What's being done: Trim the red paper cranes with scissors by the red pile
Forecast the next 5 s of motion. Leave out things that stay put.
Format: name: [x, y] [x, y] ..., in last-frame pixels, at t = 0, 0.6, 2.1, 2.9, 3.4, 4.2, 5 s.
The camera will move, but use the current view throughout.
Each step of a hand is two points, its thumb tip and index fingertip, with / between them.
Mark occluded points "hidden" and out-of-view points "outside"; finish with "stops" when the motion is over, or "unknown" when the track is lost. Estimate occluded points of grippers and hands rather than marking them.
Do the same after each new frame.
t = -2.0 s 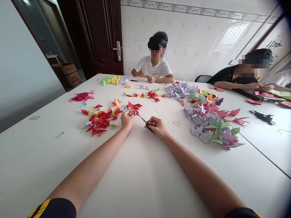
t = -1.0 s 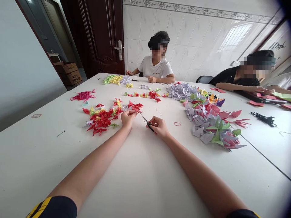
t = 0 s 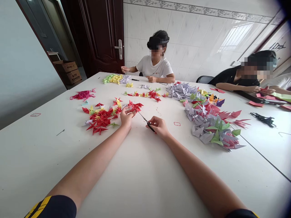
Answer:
red paper crane: [131, 111] [134, 112] [137, 113] [139, 113] [140, 113] [141, 113] [134, 112]
left hand: [136, 111]/[132, 106] [138, 112]/[136, 108] [140, 114]/[138, 107] [141, 114]/[139, 108] [142, 114]/[140, 110] [143, 115]/[141, 111] [137, 110]/[134, 108]

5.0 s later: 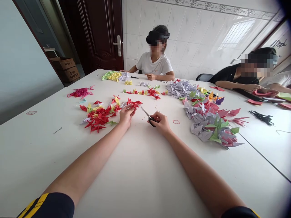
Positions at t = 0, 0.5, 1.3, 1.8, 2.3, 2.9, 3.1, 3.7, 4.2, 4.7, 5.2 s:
left hand: [135, 108]/[132, 106] [134, 108]/[131, 105] [134, 109]/[131, 105] [134, 109]/[131, 105] [133, 108]/[130, 106] [133, 108]/[130, 106] [134, 108]/[131, 106] [133, 109]/[130, 106] [133, 109]/[130, 106] [133, 109]/[131, 106] [125, 104]/[127, 105]

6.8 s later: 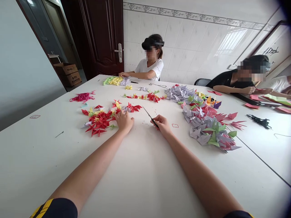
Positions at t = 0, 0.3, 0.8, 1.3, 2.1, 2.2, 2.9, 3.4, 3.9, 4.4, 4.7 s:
black-handled scissors: [151, 119] [151, 119] [151, 119] [155, 117] [152, 120] [154, 119] [153, 119] [149, 122] stops
red paper crane: hidden hidden hidden [135, 114] [141, 118] [141, 118] [138, 114] stops
pale lavender paper crane: [124, 110] [124, 110] [124, 110] [127, 110] [131, 112] [132, 112] [134, 113] [132, 113] stops
left hand: [132, 118]/[131, 113] [136, 117]/[135, 110] [136, 119]/[133, 109] [136, 114]/[136, 106] [132, 112]/[133, 109] [136, 112]/[138, 111] [136, 117]/[138, 110] [135, 115]/[136, 112] [135, 113]/[136, 110] [134, 112]/[134, 109] [134, 112]/[134, 109]
right hand: [152, 121]/[155, 121] [152, 120]/[154, 121] [151, 120]/[154, 121] [152, 120]/[156, 118] [150, 121]/[156, 123] [151, 120]/[157, 122] [151, 120]/[156, 122] [148, 125]/[153, 125] stops

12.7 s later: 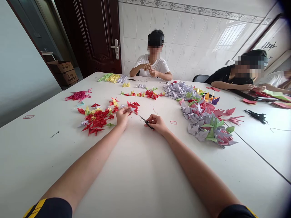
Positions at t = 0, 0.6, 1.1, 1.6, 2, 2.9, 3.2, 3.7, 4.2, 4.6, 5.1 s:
pale lavender paper crane: [130, 110] [129, 110] [129, 110] [129, 109] [129, 109] [130, 109] [131, 109] [136, 111] stops
left hand: [132, 109]/[131, 107] [132, 108]/[130, 107] [132, 108]/[130, 107] [130, 108]/[128, 107] [131, 108]/[129, 108] [131, 109]/[130, 108] [132, 108]/[129, 108] [136, 111]/[132, 108] stops

